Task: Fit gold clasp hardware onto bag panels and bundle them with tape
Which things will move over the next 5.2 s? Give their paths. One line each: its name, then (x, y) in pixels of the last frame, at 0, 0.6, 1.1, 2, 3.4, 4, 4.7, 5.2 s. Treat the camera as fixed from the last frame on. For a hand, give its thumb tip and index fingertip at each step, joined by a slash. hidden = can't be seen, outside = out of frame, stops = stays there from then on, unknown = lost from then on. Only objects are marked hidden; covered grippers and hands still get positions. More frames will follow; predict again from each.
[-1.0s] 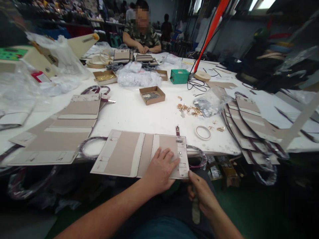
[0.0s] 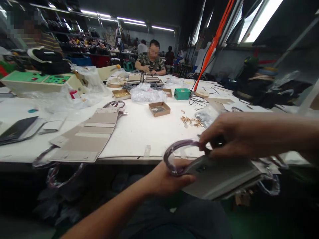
beige bag panel with maroon handles: (222, 177) (188, 167) (184, 166) (184, 169) (195, 173) (193, 171) (191, 171) (189, 168)
metal hand tool: hidden hidden (177, 146) (172, 147) hidden hidden (194, 162) hidden
left hand: (197, 180)/(199, 179) (170, 165)/(173, 169) (171, 157)/(173, 161) (171, 160)/(173, 162) (171, 148)/(174, 147) (170, 151)/(173, 147) (167, 151)/(172, 147) (165, 152)/(170, 148)
right hand: (202, 144)/(210, 139) (174, 143)/(173, 142) (186, 135)/(188, 146) (173, 138)/(176, 150) (177, 149)/(178, 152) (177, 152)/(174, 152) (176, 152)/(174, 153) (184, 134)/(182, 135)

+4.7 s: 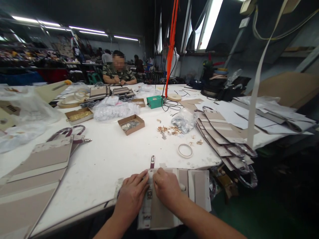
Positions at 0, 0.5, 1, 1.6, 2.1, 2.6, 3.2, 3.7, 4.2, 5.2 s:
beige bag panel with maroon handles: (178, 198) (174, 197) (169, 193) (172, 189) (172, 205) (173, 204) (173, 203) (173, 204) (172, 204) (175, 199)
metal hand tool: (179, 186) hidden hidden (197, 148) (174, 192) (169, 200) (168, 202) (168, 203) (170, 202) (168, 185)
small silver backing plate: hidden hidden hidden (182, 139) (148, 177) (149, 178) (149, 178) (150, 179) (150, 178) (153, 175)
left hand: (145, 184)/(150, 175) (143, 186)/(148, 178) (143, 188)/(147, 177) (147, 192)/(147, 181) (148, 190)/(148, 178) (148, 190)/(148, 179) (148, 190)/(148, 179) (148, 190)/(149, 179) (149, 189)/(149, 179) (151, 175)/(148, 180)
right hand: (156, 180)/(155, 182) (162, 153)/(161, 153) (181, 138)/(181, 137) (182, 139)/(183, 140) (151, 177)/(155, 182) (151, 177)/(157, 183) (152, 178)/(156, 184) (153, 178)/(157, 184) (153, 179)/(157, 184) (156, 164)/(158, 169)

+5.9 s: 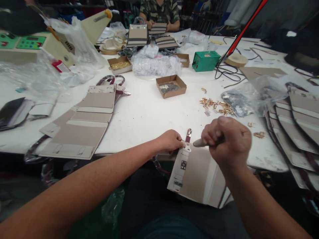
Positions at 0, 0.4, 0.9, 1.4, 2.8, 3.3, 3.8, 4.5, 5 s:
beige bag panel with maroon handles: (209, 178) (214, 177) (214, 175) (212, 176) hidden hidden hidden outside outside
beige bag panel with maroon handles: (87, 123) (87, 123) (87, 123) (87, 123) (87, 123) (87, 128) (79, 147) (138, 213) (147, 170)
metal hand tool: (204, 141) (187, 142) (187, 141) (199, 149) hidden hidden hidden hidden hidden
left hand: (184, 146)/(181, 149) (184, 146)/(180, 149) (184, 146)/(180, 149) (186, 145)/(182, 148) (113, 114)/(113, 111) (92, 105)/(78, 104) (70, 99)/(88, 98) (169, 207)/(176, 176) (176, 151)/(185, 142)
right hand: (209, 123)/(210, 141) (186, 121)/(192, 138) (185, 124)/(191, 141) (200, 132)/(205, 148) unknown

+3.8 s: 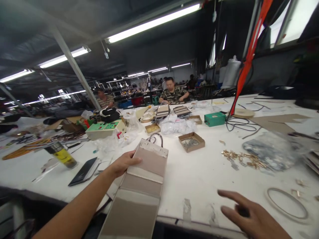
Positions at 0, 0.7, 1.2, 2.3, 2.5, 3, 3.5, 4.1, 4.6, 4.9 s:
beige bag panel with maroon handles: (140, 196) outside (188, 238) (186, 233) (187, 233) (186, 234) (185, 230) (187, 234) stops
metal hand tool: hidden hidden hidden hidden hidden hidden hidden (283, 219) (262, 212) (250, 208)
small silver backing plate: hidden hidden hidden hidden hidden hidden (273, 169) (232, 191) (221, 204) (223, 204)
left hand: (143, 160)/(145, 157) outside (217, 213)/(225, 202) (224, 224)/(221, 205) (224, 224)/(222, 205) (220, 222)/(220, 203) (219, 221)/(219, 202) (225, 228)/(221, 207) (223, 219)/(222, 205) (221, 208)/(223, 207)
right hand: (217, 200)/(213, 185) outside outside (235, 220)/(226, 202) (235, 220)/(226, 202) (235, 204)/(228, 195) (274, 171)/(276, 172) (240, 194)/(237, 193) (227, 205)/(224, 206) (225, 196)/(229, 200)

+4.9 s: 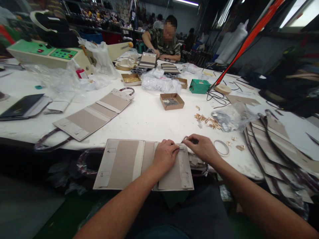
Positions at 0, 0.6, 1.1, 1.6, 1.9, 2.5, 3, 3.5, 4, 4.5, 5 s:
metal hand tool: (201, 147) (188, 141) (183, 142) (171, 139) (172, 141) (187, 141) (211, 184) hidden hidden hidden hidden
left hand: (178, 149)/(180, 149) (178, 149)/(180, 149) (178, 143)/(173, 145) (176, 142)/(173, 145) (177, 142)/(172, 146) (186, 176)/(183, 156) (180, 191)/(186, 168) (179, 191)/(186, 168) (180, 190)/(185, 169) stops
right hand: (185, 141)/(187, 144) (193, 128)/(194, 139) (180, 127)/(185, 140) (167, 134)/(176, 146) (178, 130)/(183, 143) (185, 127)/(188, 138) (192, 159)/(193, 164) (189, 164)/(188, 165) (187, 167)/(186, 167) (188, 166)/(187, 168) (186, 160)/(185, 163)

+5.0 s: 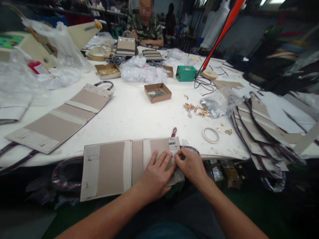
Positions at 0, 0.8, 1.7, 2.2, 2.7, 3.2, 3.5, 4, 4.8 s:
metal hand tool: hidden hidden (197, 178) (197, 175) (196, 171) (187, 153) (187, 153) (187, 153) (191, 166)
small silver backing plate: hidden (189, 114) (175, 158) stops
right hand: (177, 155)/(177, 158) (190, 115)/(191, 116) (176, 159)/(174, 156) (178, 158)/(176, 156) (181, 149)/(183, 149) (198, 132)/(196, 140) (201, 136)/(198, 145) (202, 137)/(199, 147) (179, 155)/(177, 156)

